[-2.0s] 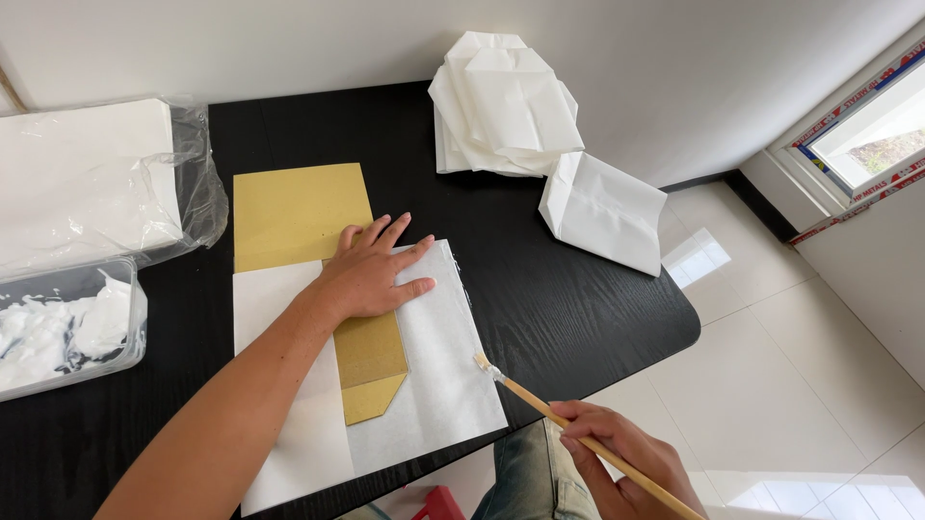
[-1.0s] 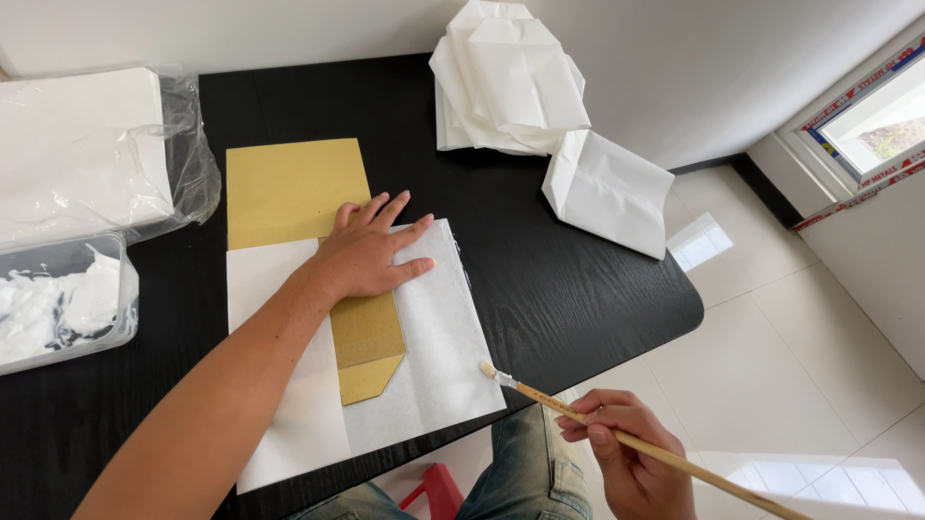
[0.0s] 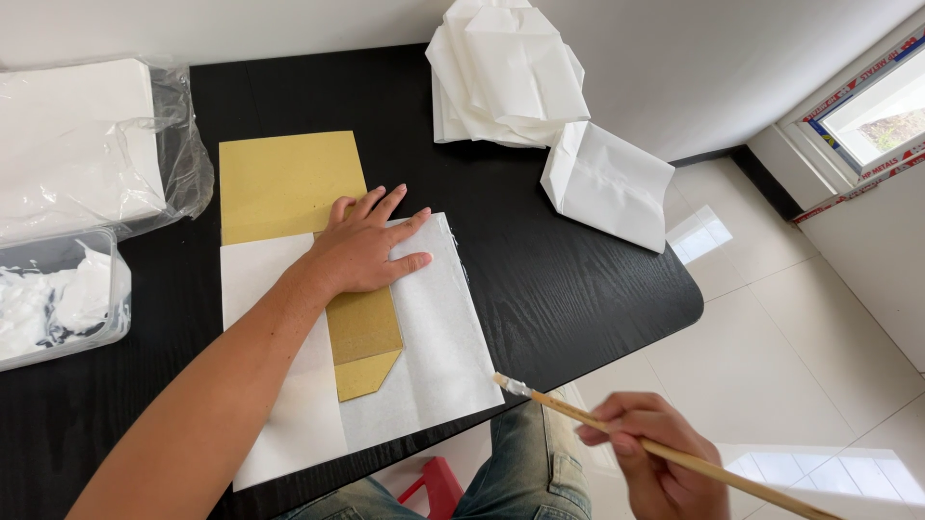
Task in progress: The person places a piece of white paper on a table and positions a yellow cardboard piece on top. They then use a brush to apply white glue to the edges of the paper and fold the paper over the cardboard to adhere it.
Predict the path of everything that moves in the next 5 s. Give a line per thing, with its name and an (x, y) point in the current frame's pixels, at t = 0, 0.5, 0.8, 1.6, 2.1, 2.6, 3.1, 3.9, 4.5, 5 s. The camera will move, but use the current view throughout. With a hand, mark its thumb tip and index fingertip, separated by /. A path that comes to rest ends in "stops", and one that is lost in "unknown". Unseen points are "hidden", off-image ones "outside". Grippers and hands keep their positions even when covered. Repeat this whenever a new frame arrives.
wooden glue brush: (658, 449) (655, 441) (666, 456) (647, 398) (587, 325) (540, 253) (559, 284) (557, 289) (613, 379) (669, 425)
right hand: (620, 435)/(601, 428) (608, 425)/(588, 422) (618, 441)/(605, 443) (584, 373)/(573, 372) (529, 301)/(525, 305) (500, 237)/(495, 238) (510, 269)/(505, 272) (505, 275)/(502, 280) (548, 364)/(538, 360) (592, 408)/(581, 402)

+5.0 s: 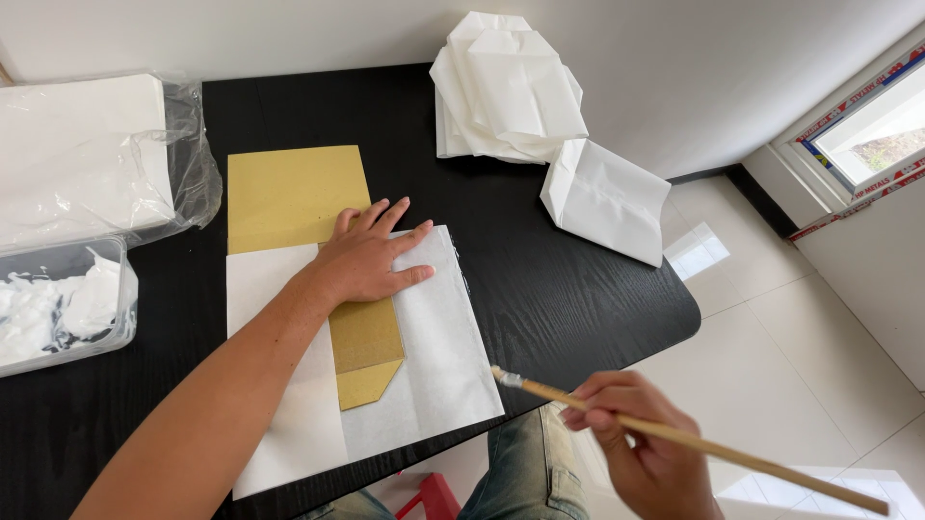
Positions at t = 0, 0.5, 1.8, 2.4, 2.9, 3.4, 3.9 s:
wooden glue brush: (668, 433) (627, 363) (653, 384) (646, 414) (638, 458) (651, 461) (713, 434)
right hand: (592, 416)/(581, 410) (571, 344)/(563, 346) (594, 356)/(587, 369) (574, 381)/(569, 383) (561, 430)/(567, 440) (572, 436)/(575, 447) (713, 422)/(690, 421)

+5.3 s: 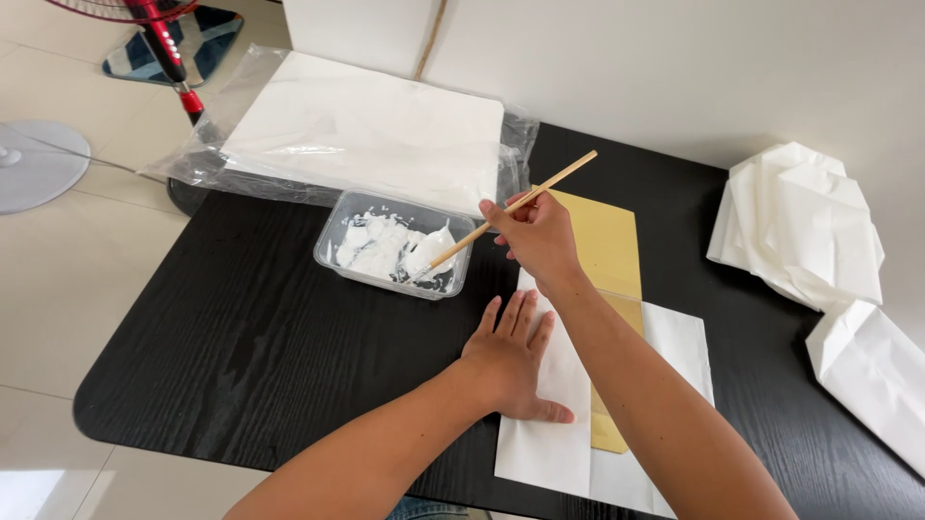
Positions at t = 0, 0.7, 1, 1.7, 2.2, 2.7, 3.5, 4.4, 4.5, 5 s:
wooden glue brush: (504, 214) (476, 205) stops
white paper sheet: (593, 397) (600, 391) (592, 392) (614, 391) (606, 388) (583, 385) (585, 384) (578, 380) (579, 382) (570, 379)
left hand: (576, 419)/(548, 319) (561, 416)/(545, 312) (547, 421)/(535, 314) (561, 401)/(541, 310) (582, 404)/(557, 302) (593, 402)/(555, 297) (585, 408)/(558, 301) (583, 350)/(554, 285) (576, 337)/(553, 284) (583, 333)/(582, 295)
right hand: (484, 204)/(509, 206) (680, 289)/(668, 311) (675, 278)/(697, 320) (769, 255)/(658, 301) (758, 259)/(642, 302) (714, 269)/(627, 298) (620, 378)/(609, 328) (558, 419)/(588, 356) (537, 460)/(571, 382) (640, 388)/(620, 346)

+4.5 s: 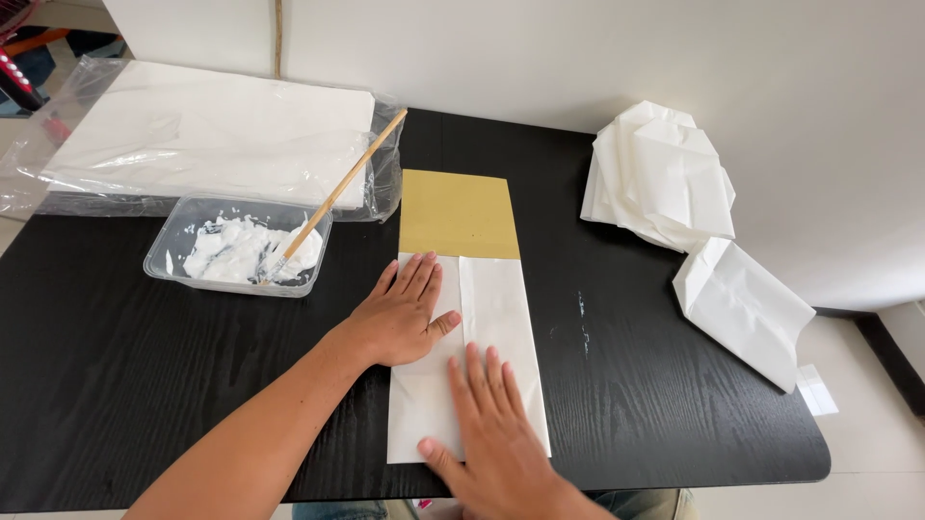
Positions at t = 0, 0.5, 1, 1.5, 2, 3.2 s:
left hand: (459, 313)/(438, 266) (468, 309)/(469, 273) (469, 311)/(468, 273) (469, 309)/(471, 266) (472, 323)/(470, 260) (478, 352)/(458, 262)
right hand: (421, 441)/(453, 357) (511, 352)/(496, 314) (458, 496)/(487, 387) (501, 423)/(504, 356) (458, 488)/(460, 427) (487, 281)/(469, 263)

